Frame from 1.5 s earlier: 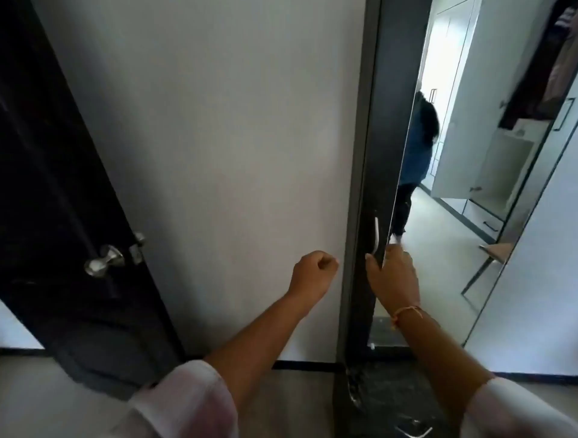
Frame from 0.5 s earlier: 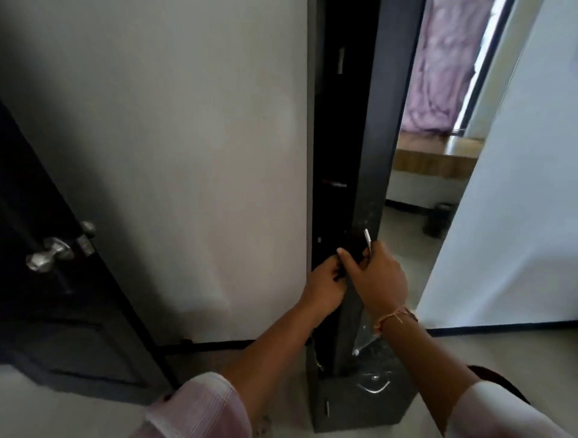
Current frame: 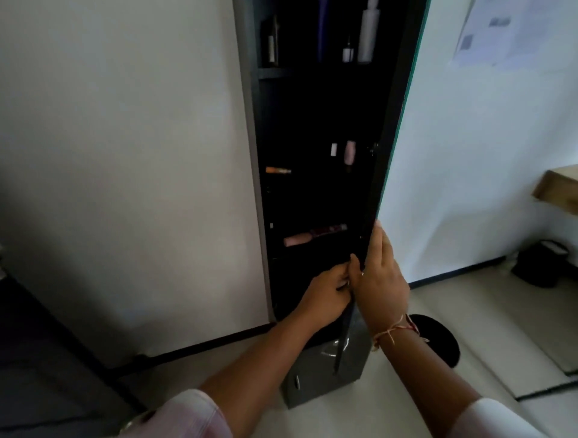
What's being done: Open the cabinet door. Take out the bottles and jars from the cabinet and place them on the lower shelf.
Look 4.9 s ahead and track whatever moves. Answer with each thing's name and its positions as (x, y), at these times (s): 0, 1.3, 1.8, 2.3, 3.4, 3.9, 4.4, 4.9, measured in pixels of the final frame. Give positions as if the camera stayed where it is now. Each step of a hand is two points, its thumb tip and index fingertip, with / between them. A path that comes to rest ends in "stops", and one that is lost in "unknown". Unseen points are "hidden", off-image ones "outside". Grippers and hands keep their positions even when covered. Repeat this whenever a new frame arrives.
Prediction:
black mirrored cabinet door: (384, 163) (480, 149) stops
peach oval bottle: (298, 239) (298, 239) (298, 239) (298, 239) (298, 236) (302, 249) (296, 310) (290, 314)
pink squeeze tube with white cap: (329, 230) (329, 230) (329, 230) (329, 230) (323, 229) (322, 234) (323, 306) (308, 315)
left hand: (351, 286)/(360, 262) (468, 286)/(429, 226) (443, 273)/(406, 219) (355, 258)/(334, 227) (298, 240)/(290, 242) (304, 254)/(297, 257) (298, 316)/(296, 322) (295, 320)/(292, 324)
right hand: (351, 255)/(377, 222) (467, 256)/(488, 217) (458, 252)/(484, 215) (376, 236)/(389, 212) (330, 228)/(337, 224) (330, 232)/(336, 237) (328, 309)/(331, 315) (308, 319)/(310, 321)

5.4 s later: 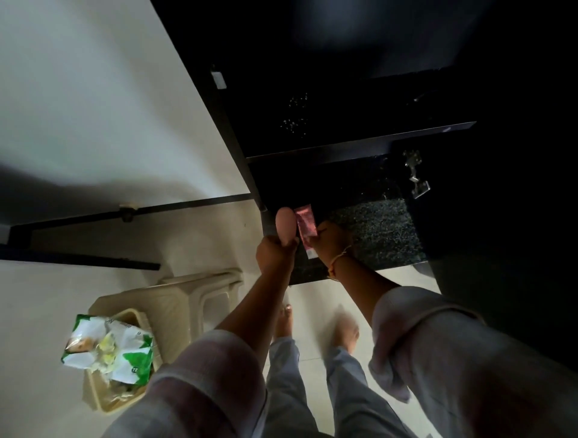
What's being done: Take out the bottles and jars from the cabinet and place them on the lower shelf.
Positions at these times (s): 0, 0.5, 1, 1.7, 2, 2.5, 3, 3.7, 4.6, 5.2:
dark nail polish with white cap: outside outside outside outside outside outside (287, 242) (299, 240) stops
small pale pink bottle: outside outside outside outside outside outside (343, 235) (332, 233) stops
left hand: (296, 238)/(283, 242) (309, 239)/(285, 206) outside unknown
right hand: (306, 233)/(313, 238) (325, 224)/(343, 202) outside unknown

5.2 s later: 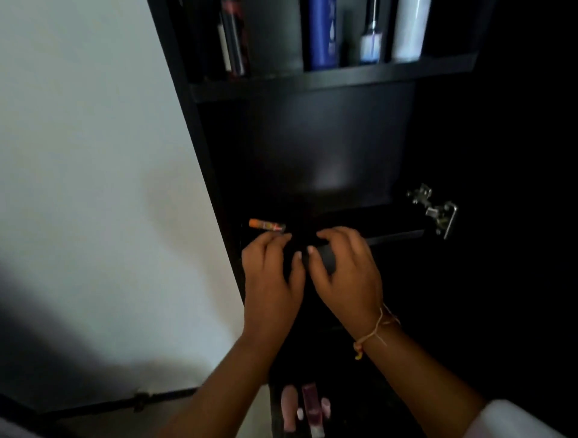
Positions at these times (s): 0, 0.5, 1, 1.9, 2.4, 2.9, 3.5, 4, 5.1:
orange-capped lip balm: (266, 225) (277, 209) (292, 189) (302, 168) (308, 307) outside outside outside (287, 437)
black-capped nail polish with pale blue label: (371, 34) (371, 34) (371, 34) (374, 34) (342, 302) outside outside outside outside
left hand: (297, 253)/(287, 235) (293, 220)/(278, 221) (289, 188)/(287, 174) (307, 161)/(304, 150) (311, 302)/(309, 291) outside (285, 437)/outside (288, 434)/(278, 437) (322, 346)/(278, 282)
right hand: (312, 247)/(320, 234) (314, 163)/(320, 152) (343, 96)/(352, 94) (354, 43)/(373, 39) (328, 309)/(336, 308) outside/(325, 437) outside outside/(304, 433) (322, 333)/(351, 283)

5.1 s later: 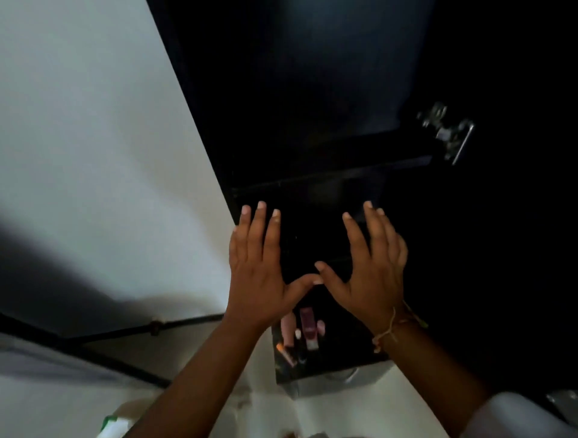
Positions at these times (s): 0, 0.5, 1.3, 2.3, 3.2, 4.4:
red and black bottle with slim white tube: outside outside outside (289, 284) (270, 329) (274, 325)
blue lotion bottle: outside outside outside (341, 283) (321, 350) (317, 347)
left hand: (318, 272)/(273, 212) outside outside (298, 290)/(288, 278) (273, 335)/(269, 323) (283, 335)/(262, 311)
right hand: (319, 261)/(350, 213) outside outside (333, 278)/(341, 277) (317, 361)/(320, 348) (308, 361)/(320, 342)

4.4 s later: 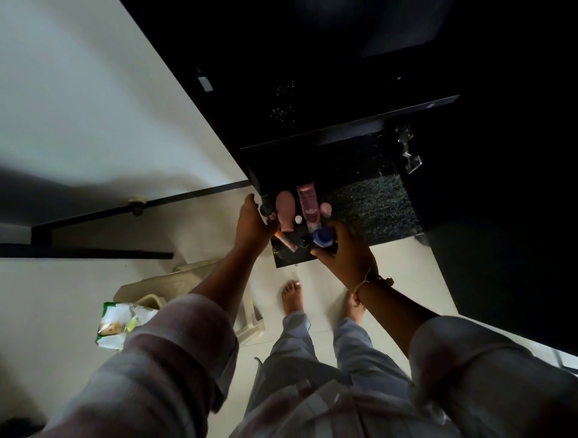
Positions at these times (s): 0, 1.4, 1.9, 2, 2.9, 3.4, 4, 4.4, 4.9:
white spray bottle: hidden hidden hidden hidden hidden (419, 132) (348, 184) (331, 183) (324, 185)

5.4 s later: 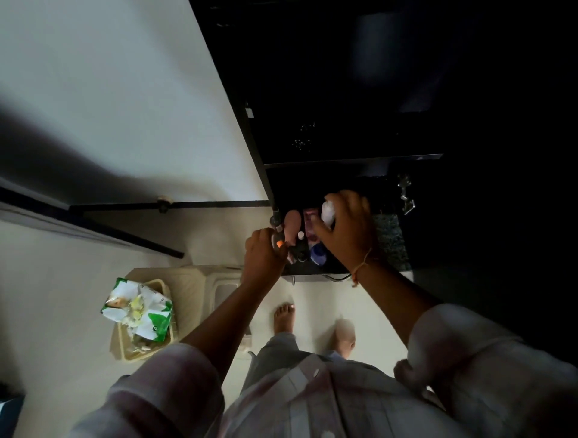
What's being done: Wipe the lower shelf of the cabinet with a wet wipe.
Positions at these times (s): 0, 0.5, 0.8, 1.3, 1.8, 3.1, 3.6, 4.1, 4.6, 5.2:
pale yellow wet wipe: hidden hidden hidden (130, 310) (127, 310) (179, 298) (272, 324) (344, 324) (367, 283) (369, 259)
left hand: (286, 243)/(275, 233) (190, 314)/(189, 312) (147, 339)/(145, 332) (144, 323)/(140, 311) (131, 316)/(134, 315) (166, 300)/(172, 292) (259, 323)/(249, 313) (349, 337)/(345, 318) (368, 292)/(375, 286) (346, 302)/(347, 271)
right hand: (315, 220)/(328, 201) (212, 287)/(205, 283) (164, 324)/(165, 311) (158, 328)/(159, 308) (168, 321)/(172, 306) (187, 296)/(186, 287) (289, 320)/(285, 312) (355, 321)/(355, 315) (369, 291)/(370, 276) (376, 273)/(374, 259)

